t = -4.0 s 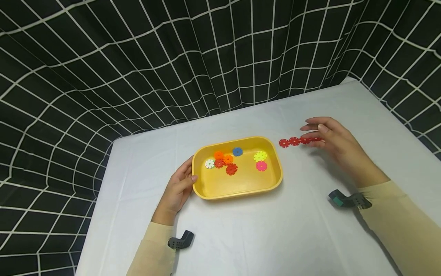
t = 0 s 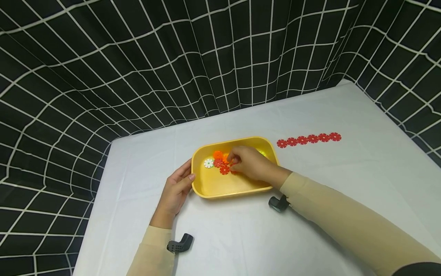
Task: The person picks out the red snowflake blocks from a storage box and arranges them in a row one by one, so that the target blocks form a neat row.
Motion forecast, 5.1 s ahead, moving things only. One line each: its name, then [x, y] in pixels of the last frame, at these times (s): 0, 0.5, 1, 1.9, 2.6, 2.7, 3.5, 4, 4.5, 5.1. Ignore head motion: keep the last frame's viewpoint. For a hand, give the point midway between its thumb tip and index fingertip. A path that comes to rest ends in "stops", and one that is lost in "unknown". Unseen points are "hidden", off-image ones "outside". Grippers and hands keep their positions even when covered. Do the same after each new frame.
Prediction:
red snowflake block: [232, 163] [232, 156] [231, 155] [249, 143] [285, 131] [292, 130] [325, 127] [346, 126] [347, 132] [345, 134]
right hand: [233, 166] [233, 160] [235, 155] [254, 142] [289, 129] [296, 128] [331, 125] [351, 123] [357, 127] [357, 129]

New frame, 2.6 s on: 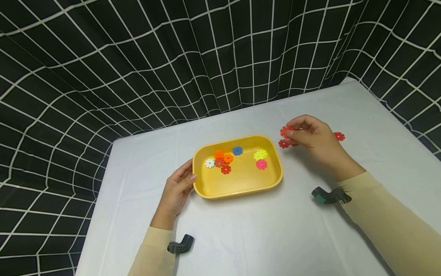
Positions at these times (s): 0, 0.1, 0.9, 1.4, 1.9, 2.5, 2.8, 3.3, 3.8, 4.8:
red snowflake block: [286, 132] [293, 130] [327, 127] [349, 126] [351, 132] [349, 135] stops
right hand: [291, 129] [298, 128] [334, 124] [355, 122] [362, 127] [361, 129] [363, 127] [360, 125] [359, 118] [321, 123]

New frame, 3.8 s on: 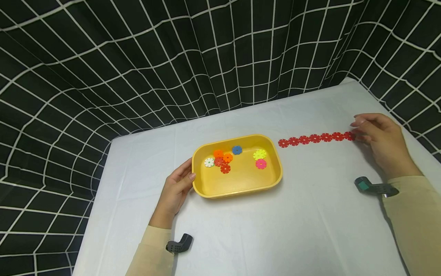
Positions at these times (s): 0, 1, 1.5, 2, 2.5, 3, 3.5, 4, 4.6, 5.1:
right hand: [358, 118] [321, 123] [299, 133] [259, 145] [228, 142] [218, 150] [221, 155] [227, 164] [226, 170] [228, 170]

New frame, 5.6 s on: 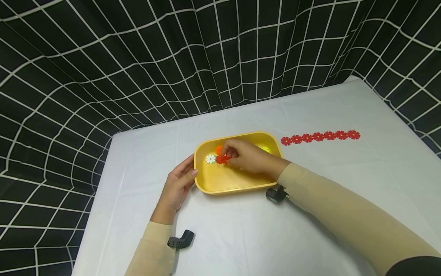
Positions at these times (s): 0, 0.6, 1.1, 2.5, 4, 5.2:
red snowflake block: [225, 159] [225, 152] [233, 149] [290, 139] [345, 122] [368, 132]
right hand: [228, 160] [230, 152] [239, 148] [295, 137] [350, 119] [379, 127]

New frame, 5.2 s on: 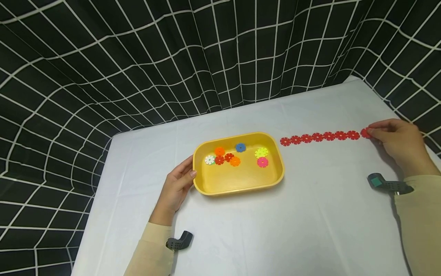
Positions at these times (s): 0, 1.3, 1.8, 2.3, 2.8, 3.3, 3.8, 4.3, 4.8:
right hand: [378, 127] [385, 113] [373, 110] [348, 114] [327, 119] [309, 129] [285, 141] [248, 140] [228, 133]

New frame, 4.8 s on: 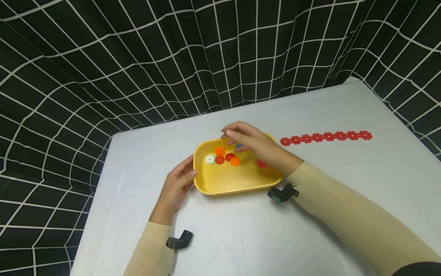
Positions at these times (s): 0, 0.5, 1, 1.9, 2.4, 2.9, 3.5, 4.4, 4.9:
red snowflake block: [229, 156] [230, 157] [230, 158] [231, 160] [229, 158] [226, 155] [226, 153] [244, 143] [268, 134]
right hand: [229, 133] [224, 151] [231, 160] [231, 161] [231, 160] [229, 153] [229, 151] [250, 141] [274, 130]

